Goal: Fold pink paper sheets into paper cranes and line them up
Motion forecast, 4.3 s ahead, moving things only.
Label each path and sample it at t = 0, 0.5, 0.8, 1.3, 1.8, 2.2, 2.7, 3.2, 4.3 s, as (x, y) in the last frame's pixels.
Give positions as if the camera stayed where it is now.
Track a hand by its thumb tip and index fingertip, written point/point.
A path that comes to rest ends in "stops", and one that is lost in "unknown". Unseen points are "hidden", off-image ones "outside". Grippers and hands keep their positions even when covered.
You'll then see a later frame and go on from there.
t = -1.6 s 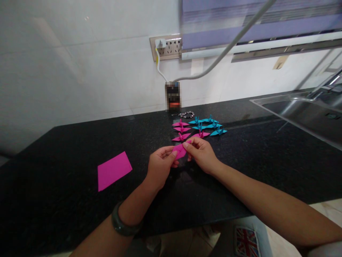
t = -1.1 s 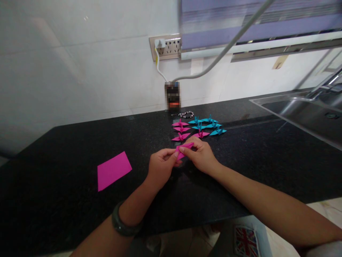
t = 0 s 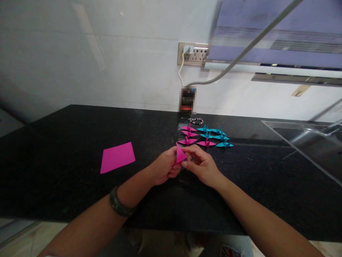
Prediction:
partly folded pink paper crane: (180, 155) (182, 150) (182, 148) (183, 149) (184, 149) (185, 150) (186, 152) (186, 151) (190, 151)
left hand: (186, 155)/(190, 157) (178, 145)/(180, 153) (182, 151)/(185, 152) (187, 157)/(185, 149) (184, 156)/(186, 153) (186, 154)/(188, 153) (184, 154)/(188, 154) (189, 159)/(189, 153) (190, 161)/(191, 160)
right hand: (183, 164)/(181, 151) (188, 154)/(189, 156) (186, 155)/(186, 161) (187, 154)/(186, 157) (192, 150)/(190, 151) (191, 150)/(189, 148) (193, 150)/(190, 148) (192, 151)/(192, 153) (188, 156)/(187, 156)

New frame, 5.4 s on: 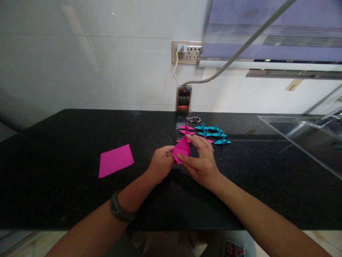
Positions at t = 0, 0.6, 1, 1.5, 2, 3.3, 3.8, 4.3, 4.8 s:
partly folded pink paper crane: (182, 150) (187, 156) (187, 155) (187, 159) (186, 161) (178, 154) (182, 155) (179, 154) (178, 153)
left hand: (183, 153)/(186, 150) (183, 155)/(188, 151) (180, 150)/(187, 154) (186, 155)/(188, 157) (186, 158)/(188, 159) (175, 149)/(174, 150) (182, 155)/(183, 154) (180, 153)/(180, 154) (176, 148)/(178, 151)
right hand: (184, 161)/(177, 158) (184, 153)/(186, 150) (186, 152)/(186, 152) (189, 151)/(186, 154) (191, 149)/(186, 153) (182, 166)/(183, 168) (187, 153)/(185, 154) (186, 156)/(183, 150) (181, 163)/(177, 151)

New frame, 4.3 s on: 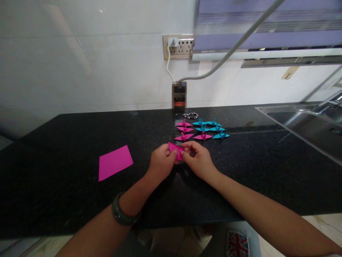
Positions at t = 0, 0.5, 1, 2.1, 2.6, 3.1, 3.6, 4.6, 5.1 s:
partly folded pink paper crane: (177, 151) (176, 151) (178, 150) (180, 152) (182, 156) (183, 153) (185, 154) (181, 158) (178, 154)
left hand: (178, 151)/(179, 151) (174, 146)/(176, 148) (174, 144)/(172, 147) (184, 154)/(184, 147) (186, 157)/(187, 151) (187, 158)/(187, 142) (187, 159)/(189, 147) (183, 150)/(185, 152) (179, 148)/(178, 149)
right hand: (184, 153)/(181, 147) (179, 160)/(175, 149) (178, 158)/(181, 158) (183, 150)/(182, 149) (185, 149)/(183, 148) (189, 144)/(185, 146) (191, 140)/(185, 144) (186, 145)/(184, 148) (181, 150)/(182, 153)

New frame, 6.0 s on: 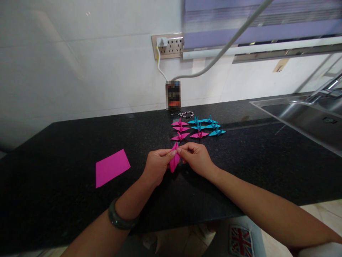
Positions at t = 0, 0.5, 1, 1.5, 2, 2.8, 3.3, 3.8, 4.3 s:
partly folded pink paper crane: (174, 158) (176, 160) (177, 160) (179, 154) (181, 149) (174, 147) (178, 147) (181, 144) (177, 151)
left hand: (178, 152)/(179, 151) (179, 154)/(180, 153) (180, 155)/(182, 156) (182, 158)/(179, 144) (180, 156)/(179, 146) (179, 153)/(180, 157) (183, 157)/(183, 162) (180, 153)/(178, 154) (175, 151)/(174, 149)
right hand: (178, 150)/(177, 153) (175, 153)/(176, 151) (183, 142)/(180, 151) (181, 145)/(184, 151) (186, 140)/(190, 147) (178, 151)/(180, 155) (179, 148)/(183, 154) (182, 145)/(188, 151) (179, 149)/(182, 155)

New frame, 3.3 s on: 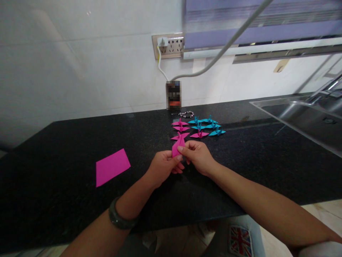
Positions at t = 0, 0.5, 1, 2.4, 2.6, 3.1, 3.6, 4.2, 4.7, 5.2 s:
partly folded pink paper crane: (178, 146) (181, 143) (178, 150) (177, 150) (179, 154) (181, 154) (180, 153) (169, 150) (173, 148) (177, 151)
left hand: (183, 156)/(183, 161) (180, 152)/(178, 153) (175, 150)/(175, 148) (177, 154)/(174, 145) (179, 156)/(174, 144) (181, 157)/(180, 159) (183, 155)/(182, 166) (162, 139)/(160, 146) (173, 148)/(173, 155) (178, 152)/(179, 154)
right hand: (180, 148)/(183, 154) (182, 145)/(188, 151) (179, 149)/(182, 155) (178, 152)/(179, 151) (176, 155)/(179, 153) (177, 153)/(179, 153) (186, 139)/(178, 148) (176, 157)/(180, 162) (177, 152)/(177, 152) (180, 151)/(181, 157)

